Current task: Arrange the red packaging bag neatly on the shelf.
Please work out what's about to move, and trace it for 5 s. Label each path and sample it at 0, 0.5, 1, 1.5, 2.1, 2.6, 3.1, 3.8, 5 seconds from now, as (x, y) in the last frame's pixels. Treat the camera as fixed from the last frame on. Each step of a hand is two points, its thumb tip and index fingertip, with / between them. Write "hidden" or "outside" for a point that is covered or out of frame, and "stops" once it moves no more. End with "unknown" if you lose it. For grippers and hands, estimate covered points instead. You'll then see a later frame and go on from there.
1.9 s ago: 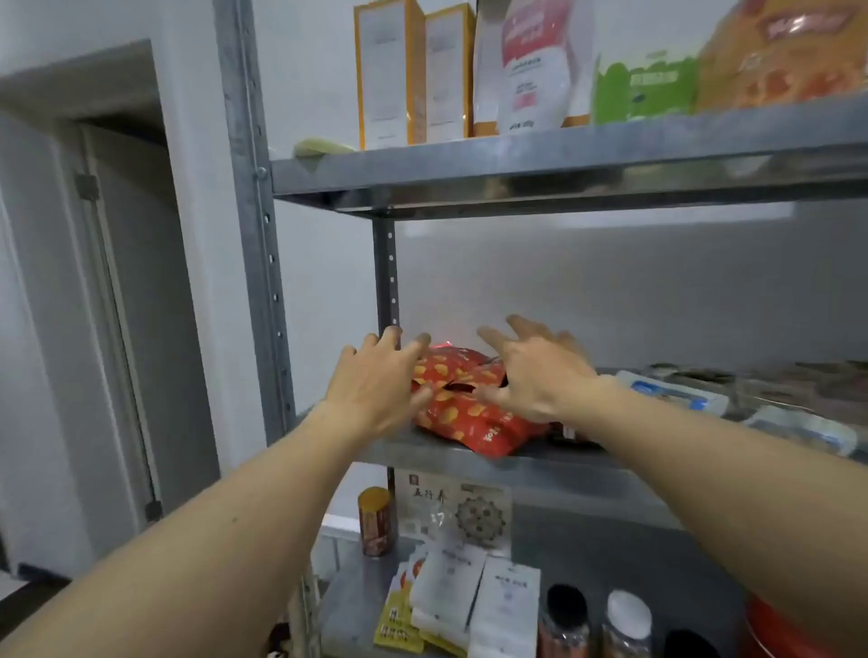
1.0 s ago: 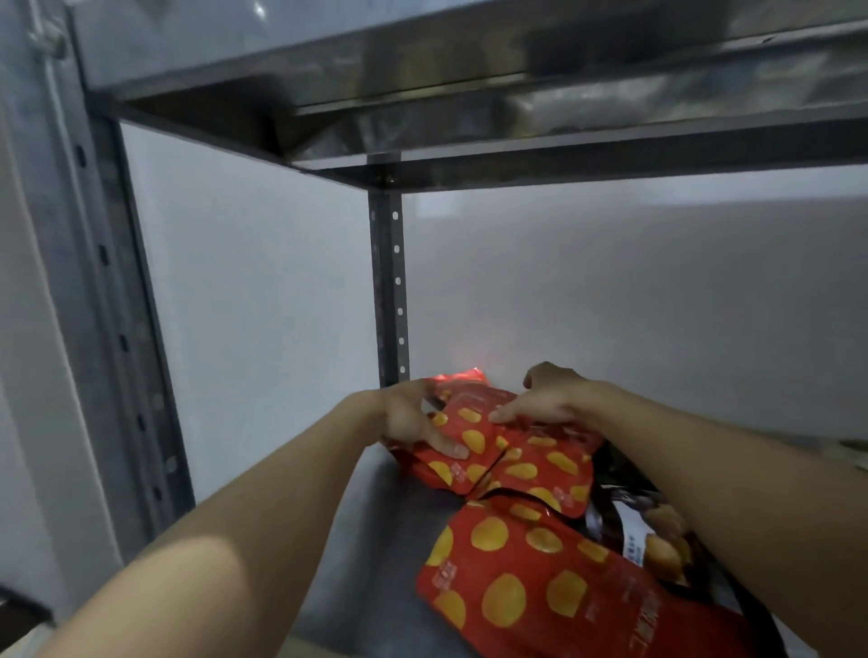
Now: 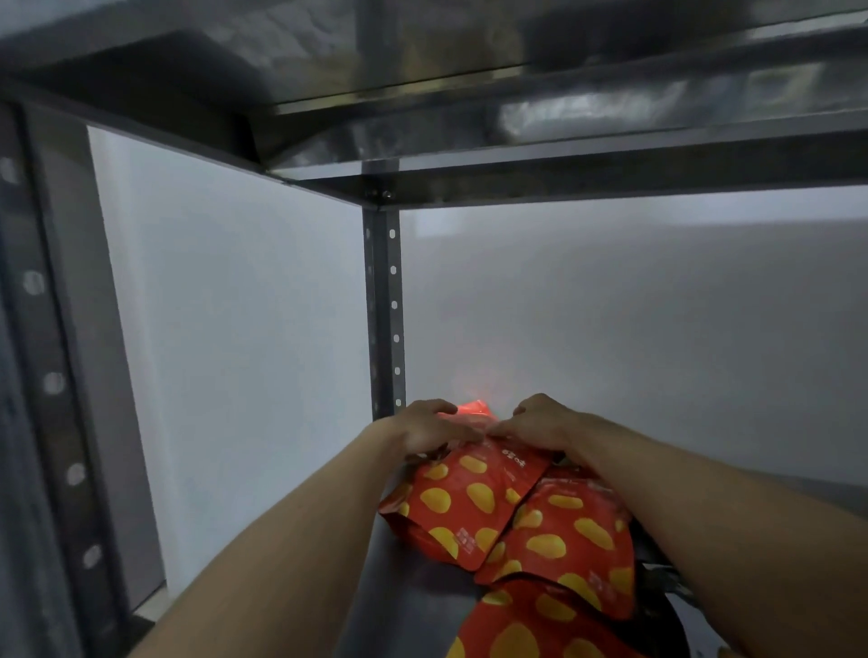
red pouch with yellow chestnut pattern: (471, 419) (471, 397) (464, 387) (465, 387) (466, 329) stops
red pouch with yellow chestnut pattern: (461, 499) (461, 499) (461, 499) (461, 499) (437, 525) (438, 454) (447, 419) (446, 420) (426, 356)
left hand: (489, 432)/(461, 411) (483, 438)/(456, 377) (452, 403)/(437, 363) (468, 422)/(420, 370) (454, 529)/(411, 445) (457, 493)/(412, 404) (447, 459)/(417, 393) (442, 453)/(418, 394) (578, 571)/(511, 503)
right hand: (481, 426)/(510, 432) (494, 435)/(525, 390) (472, 410)/(485, 379) (478, 413)/(520, 371) (447, 481)/(495, 451) (452, 444)/(485, 407) (467, 420)/(492, 384) (471, 422)/(484, 385) (549, 540)/(619, 502)

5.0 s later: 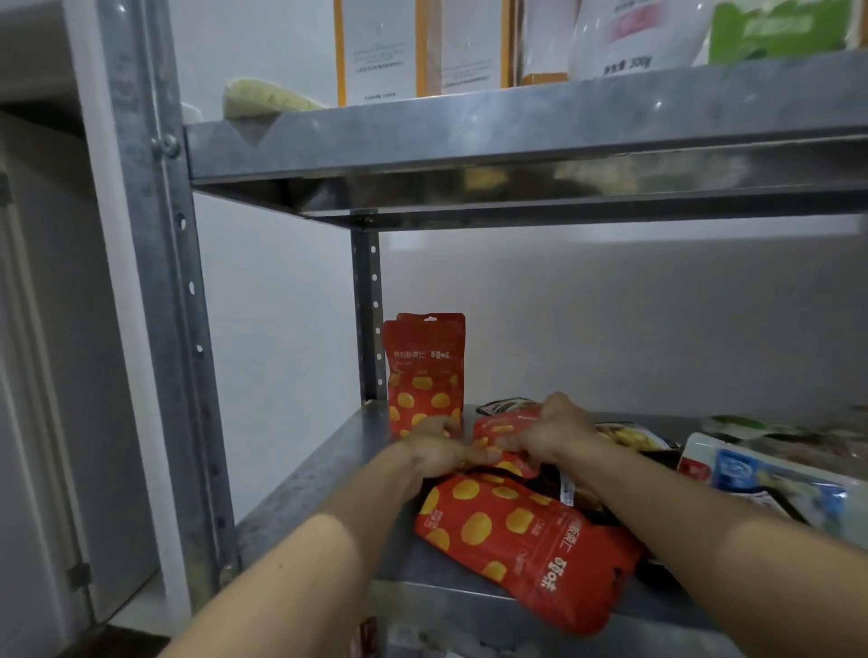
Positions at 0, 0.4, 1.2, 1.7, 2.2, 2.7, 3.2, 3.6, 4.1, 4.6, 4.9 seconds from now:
red pouch with yellow chestnut pattern: (509, 440) (501, 402) (409, 399) (416, 406) (410, 408) (413, 367) stops
red pouch with yellow chestnut pattern: (526, 543) (526, 543) (526, 543) (526, 543) (526, 543) (544, 533) (486, 510) (473, 479) (459, 446) (444, 449) (423, 438)
left hand: (504, 455)/(466, 432) (507, 455)/(461, 403) (395, 436)/(376, 393) (399, 438)/(380, 398) (388, 438)/(364, 405) (486, 580)/(479, 489) (481, 571)/(436, 492) (464, 502)/(470, 468) (478, 495)/(465, 460) (424, 456)/(421, 420) (404, 489)/(385, 435)
right hand: (487, 441)/(532, 421) (508, 421)/(549, 381) (420, 417)/(440, 388) (421, 432)/(441, 403) (431, 441)/(454, 403) (455, 529)/(511, 488) (452, 487)/(507, 517) (497, 434)/(486, 573) (511, 450)/(528, 497) (455, 492)/(464, 445) (427, 478)/(440, 435)

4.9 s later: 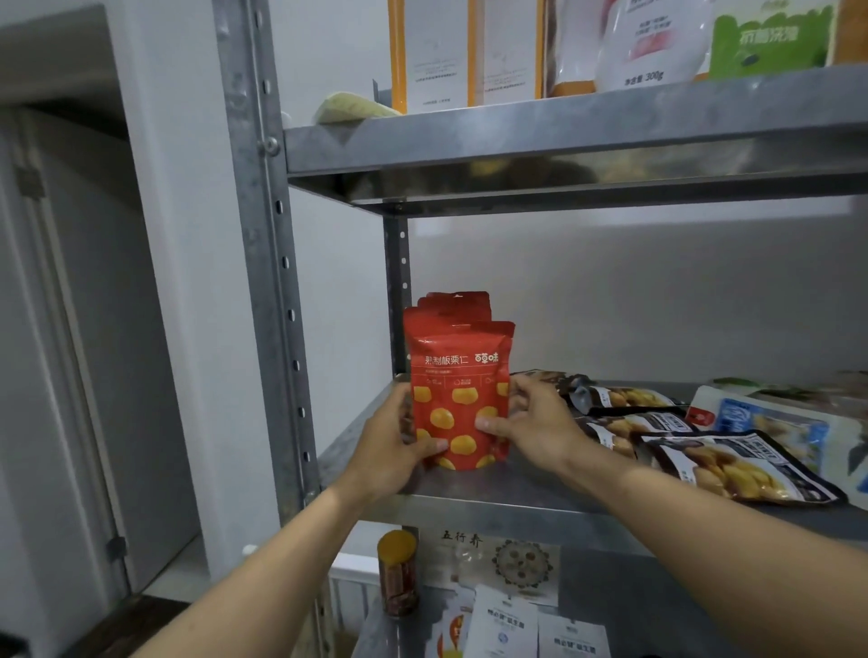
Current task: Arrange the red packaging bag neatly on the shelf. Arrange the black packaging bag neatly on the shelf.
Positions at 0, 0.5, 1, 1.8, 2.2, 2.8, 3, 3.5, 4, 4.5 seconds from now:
red pouch with yellow chestnut pattern: (461, 395) (444, 388) stops
black chestnut pouch: (542, 379) (542, 379) (542, 379) (542, 379) (542, 379) (566, 368) (566, 360) (591, 328) (617, 325) (662, 296)
black chestnut pouch: (624, 399) (624, 399) (624, 399) (624, 399) (624, 399) (624, 399) (624, 399) (624, 399) (624, 399) (644, 384)
left hand: (454, 429)/(436, 387) (431, 417)/(418, 381) (432, 421)/(409, 378) (636, 420)/(607, 362) (597, 386)/(577, 350) (565, 371)/(530, 378) (559, 372)/(517, 370) (558, 373)/(546, 348) (567, 351)/(551, 346) (622, 400)/(593, 363)
right hand: (472, 421)/(481, 387) (451, 411)/(463, 380) (454, 422)/(472, 387) (676, 444)/(669, 368) (628, 395)/(625, 345) (567, 363)/(586, 371) (559, 370)/(580, 370) (572, 377)/(577, 356) (591, 361)/(601, 333) (625, 379)/(643, 362)

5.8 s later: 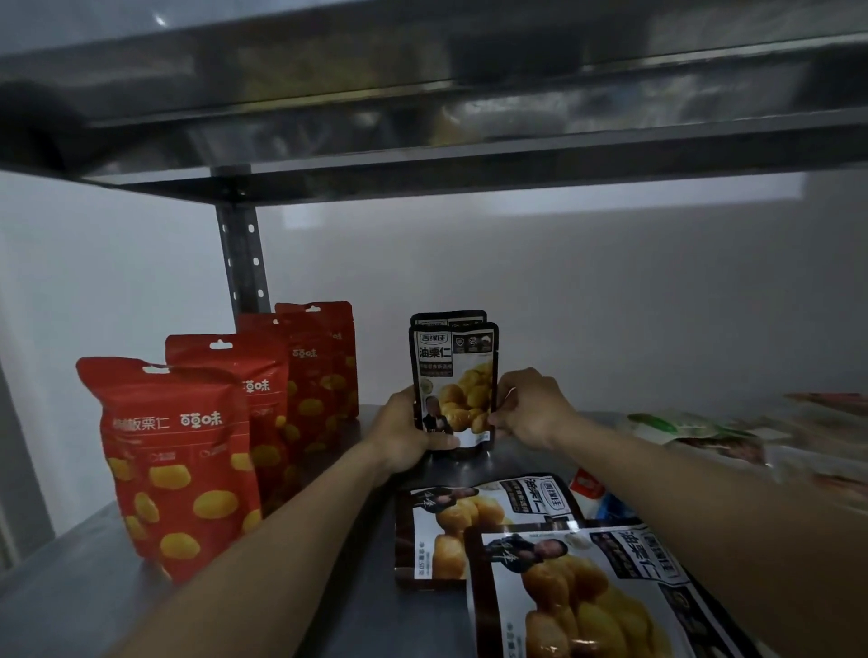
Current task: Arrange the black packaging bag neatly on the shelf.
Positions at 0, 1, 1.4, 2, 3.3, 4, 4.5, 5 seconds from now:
black chestnut pouch: (456, 385) (448, 331) stops
black chestnut pouch: (481, 518) (481, 518) (486, 505) (475, 430) (445, 426) (449, 426) (435, 360) (435, 360)
black chestnut pouch: (597, 600) (597, 600) (597, 600) (597, 600) (597, 600) (597, 600) (597, 600) (565, 557)
left hand: (457, 445)/(447, 403) (442, 435)/(398, 409) (473, 509)/(458, 482) (462, 459)/(433, 443) (454, 465)/(439, 412) (458, 463)/(441, 411) (456, 470)/(425, 452) (509, 595)/(499, 545)
right hand: (488, 420)/(493, 408) (505, 453)/(525, 405) (519, 500)/(543, 441) (493, 458)/(515, 422) (477, 432)/(487, 405) (482, 432)/(491, 405) (543, 437)/(573, 391) (610, 503)/(645, 447)

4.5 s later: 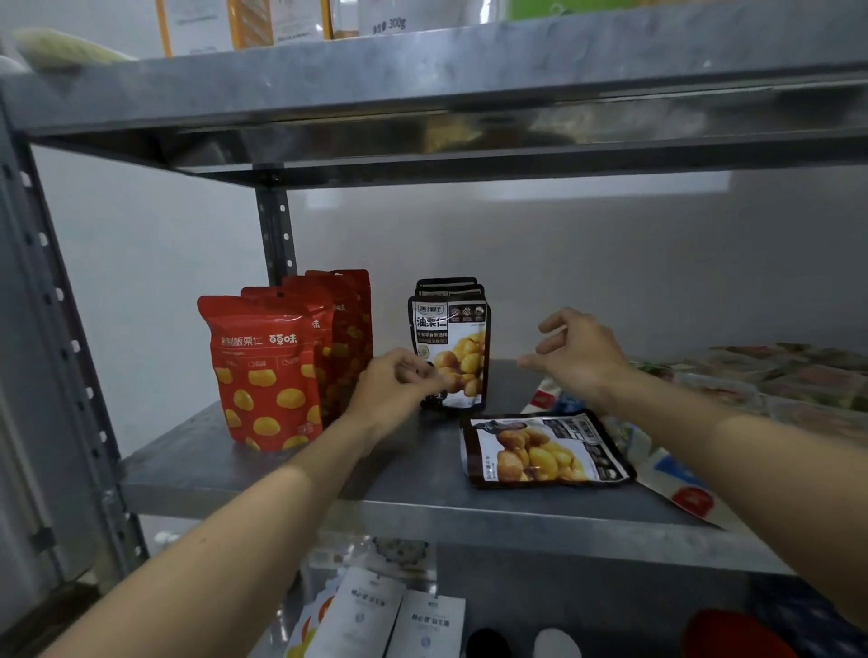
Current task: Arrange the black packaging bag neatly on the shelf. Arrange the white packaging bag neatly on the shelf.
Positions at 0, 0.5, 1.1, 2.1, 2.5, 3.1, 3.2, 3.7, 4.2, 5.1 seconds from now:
black chestnut pouch: (545, 450) (528, 439) (486, 389) (451, 375) (451, 378) stops
white and blue peanut packet: (556, 400) (556, 400) (556, 400) (556, 400) (556, 400) (556, 400) (556, 400) (556, 400) (556, 400) (604, 430)
left hand: (455, 376)/(432, 369) (488, 445)/(482, 421) (455, 443)/(428, 405) (442, 431)/(434, 380) (432, 382)/(396, 348) (451, 422)/(455, 380) (449, 425)/(457, 385) (445, 429)/(446, 380) (409, 425)/(383, 378) (633, 463)/(590, 417)
right hand: (514, 356)/(537, 327) (554, 391)/(580, 359) (506, 401)/(549, 354) (460, 406)/(464, 379) (462, 372)/(510, 339) (439, 393)/(445, 361) (437, 397)/(445, 363) (438, 408)/(451, 364) (470, 423)/(519, 344) (697, 469)/(703, 395)

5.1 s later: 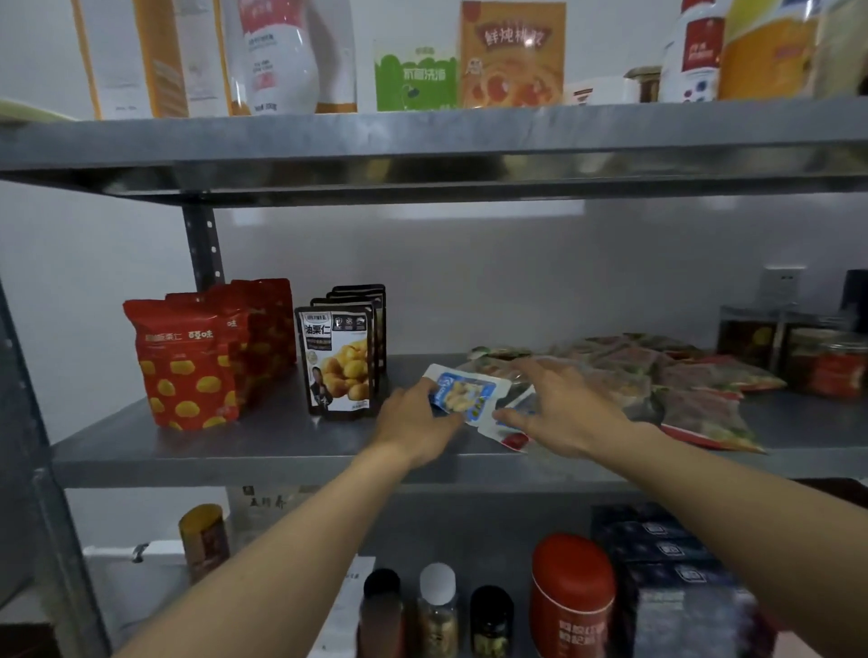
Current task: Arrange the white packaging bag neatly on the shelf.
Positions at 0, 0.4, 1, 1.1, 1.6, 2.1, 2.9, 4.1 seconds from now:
white and blue peanut packet: (464, 396) (465, 377) (484, 350) (488, 350) (467, 381) (485, 398) (484, 400) (466, 387)
white and blue peanut packet: (515, 427) (515, 427) (515, 427) (515, 427) (515, 427) (515, 427) (515, 427) (568, 393)
left hand: (463, 410)/(443, 383) (470, 390)/(443, 372) (481, 382)/(465, 333) (487, 372)/(466, 329) (461, 382)/(444, 356) (481, 397)/(462, 371) (481, 395)/(466, 374) (568, 400)/(548, 388)
right hand: (493, 407)/(511, 360) (479, 392)/(490, 369) (487, 365)/(494, 346) (487, 367)/(495, 350) (463, 395)/(463, 371) (483, 410)/(479, 388) (492, 401)/(516, 378) (568, 397)/(591, 367)

